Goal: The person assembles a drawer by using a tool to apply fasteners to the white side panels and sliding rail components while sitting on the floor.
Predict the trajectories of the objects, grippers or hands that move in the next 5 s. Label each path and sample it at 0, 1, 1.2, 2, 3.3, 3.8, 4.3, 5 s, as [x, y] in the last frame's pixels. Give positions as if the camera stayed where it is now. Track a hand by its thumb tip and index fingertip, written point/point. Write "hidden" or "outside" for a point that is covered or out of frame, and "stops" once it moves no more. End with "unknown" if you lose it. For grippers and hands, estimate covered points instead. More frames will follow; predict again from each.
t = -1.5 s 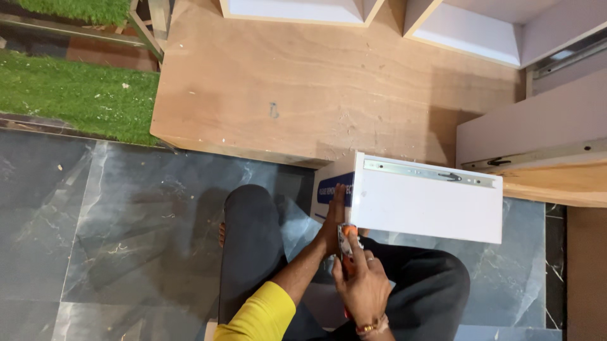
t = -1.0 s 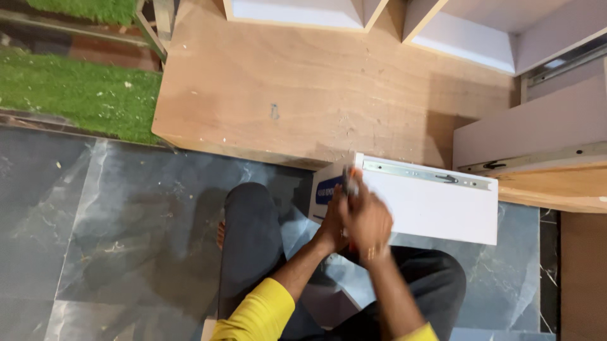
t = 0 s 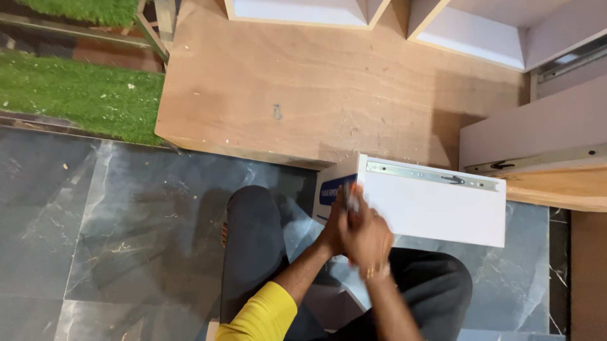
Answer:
hand plane with orange knob: [351, 207] [352, 175] [348, 250] [349, 208] [354, 220] [352, 245] [352, 239] [349, 249]
left hand: [360, 217]/[350, 188] [354, 195]/[360, 192] [361, 217]/[341, 185] [356, 205]/[351, 184] [365, 219]/[350, 185] [341, 186]/[359, 194] [339, 188]/[361, 202] [354, 205]/[345, 183]
right hand: [342, 209]/[358, 184] [345, 186]/[359, 160] [340, 254]/[356, 223] [342, 214]/[358, 189] [345, 227]/[361, 199] [342, 251]/[357, 220] [342, 248]/[357, 217] [341, 253]/[356, 224]

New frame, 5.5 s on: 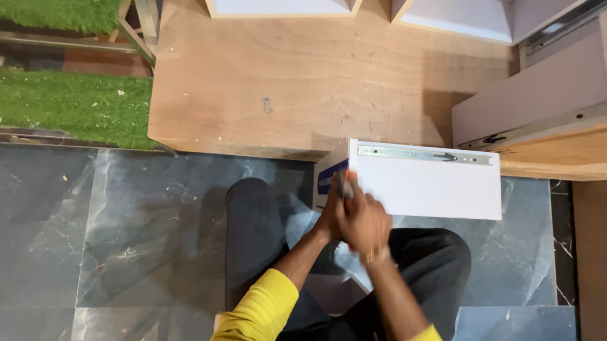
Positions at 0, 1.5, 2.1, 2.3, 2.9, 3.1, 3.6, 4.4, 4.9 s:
hand plane with orange knob: [346, 194] [422, 242] [407, 240] [373, 218] [351, 205] [350, 215] [348, 220] [354, 182] [351, 198]
left hand: [359, 210]/[344, 176] [343, 223]/[356, 200] [321, 216]/[348, 212] [341, 223]/[338, 189] [336, 197]/[341, 195] [334, 213]/[341, 182] [336, 218]/[340, 184] [345, 218]/[346, 186] [338, 216]/[343, 189]
right hand: [339, 203]/[353, 174] [434, 238]/[434, 216] [419, 242]/[414, 217] [363, 226]/[384, 195] [342, 221]/[355, 190] [340, 227]/[356, 196] [340, 227]/[357, 198] [344, 192]/[360, 163] [341, 207]/[355, 178]

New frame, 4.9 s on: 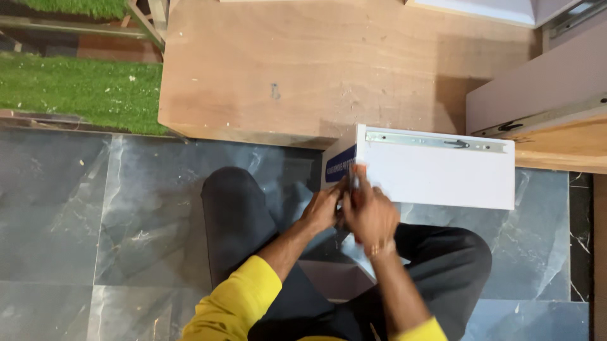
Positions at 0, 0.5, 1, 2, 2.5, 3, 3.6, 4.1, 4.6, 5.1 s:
hand plane with orange knob: [356, 187] [351, 204] [397, 168] [351, 209] [350, 204] [350, 205] [357, 154] [354, 175] [349, 197] [353, 190]
white drawer with slide rail: [423, 169] [420, 168] [438, 172] [421, 167] stops
right hand: [346, 196]/[360, 167] [342, 212]/[356, 180] [389, 170]/[415, 139] [342, 217]/[358, 187] [342, 210]/[357, 179] [343, 207]/[358, 180] [349, 164]/[363, 137] [346, 182]/[359, 149] [342, 204]/[354, 172] [344, 192]/[358, 160]

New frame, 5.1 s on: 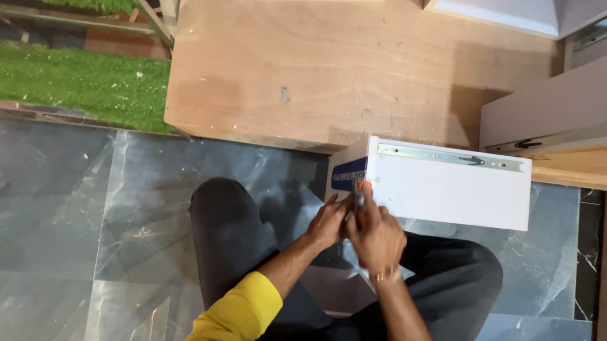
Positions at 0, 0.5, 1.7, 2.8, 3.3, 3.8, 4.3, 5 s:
hand plane with orange knob: [360, 205] [360, 191] [368, 187] [367, 184] [364, 201] [368, 170] [370, 135] [375, 140]
right hand: [351, 205]/[367, 173] [352, 195]/[368, 167] [358, 186]/[374, 157] [357, 189]/[373, 158] [355, 203]/[372, 173] [357, 179]/[375, 150] [362, 146]/[379, 118] [370, 146]/[386, 116]

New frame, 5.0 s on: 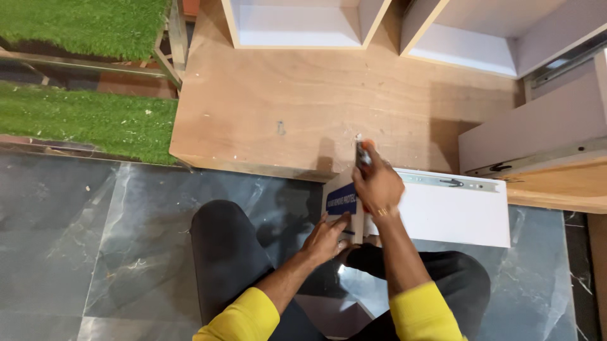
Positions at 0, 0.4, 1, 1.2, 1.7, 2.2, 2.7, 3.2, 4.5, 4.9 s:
hand plane with orange knob: [363, 161] [427, 259] [439, 280] [448, 277] [381, 249] [357, 256] [357, 240] [358, 243] [365, 187] [358, 236]
left hand: [350, 243]/[348, 211] [368, 209]/[350, 187] [360, 200]/[348, 185] [363, 215]/[349, 194] [360, 246]/[348, 205] [348, 236]/[350, 203] [348, 216]/[355, 209] [350, 232]/[349, 207] [365, 249]/[358, 212] [352, 233]/[350, 209]
right hand: [360, 166]/[372, 139] [432, 259]/[439, 236] [456, 282]/[452, 252] [468, 283]/[446, 261] [371, 256]/[391, 224] [348, 259]/[363, 228] [347, 243]/[364, 213] [350, 247]/[364, 218] [355, 200]/[369, 173] [351, 242]/[364, 215]

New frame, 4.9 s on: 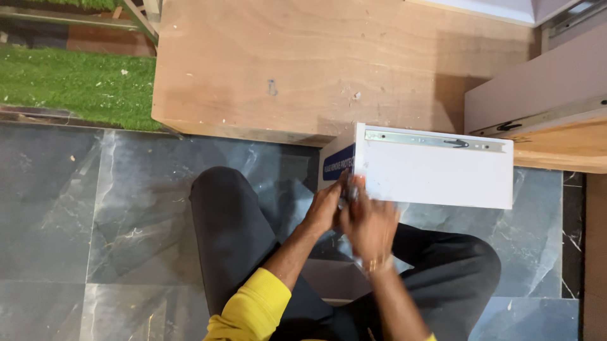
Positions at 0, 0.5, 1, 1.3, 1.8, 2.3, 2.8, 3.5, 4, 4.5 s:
hand plane with orange knob: [354, 197] [354, 215] [349, 220] [358, 131] [360, 170] [347, 216] [350, 190] [348, 214] [382, 133] [431, 238]
left hand: [348, 195]/[346, 171] [345, 202]/[347, 163] [346, 186]/[351, 175] [359, 212]/[349, 173] [356, 199]/[352, 174] [343, 176]/[352, 179] [350, 189]/[350, 180] [342, 176]/[354, 187] [366, 219]/[347, 170] [358, 171]/[351, 165]
right hand: [347, 203]/[360, 175] [347, 218]/[360, 186] [342, 222]/[356, 191] [350, 149]/[364, 117] [351, 175]/[365, 148] [341, 223]/[355, 187] [345, 201]/[361, 169] [340, 220]/[353, 186] [375, 136]/[393, 105] [436, 240]/[445, 214]

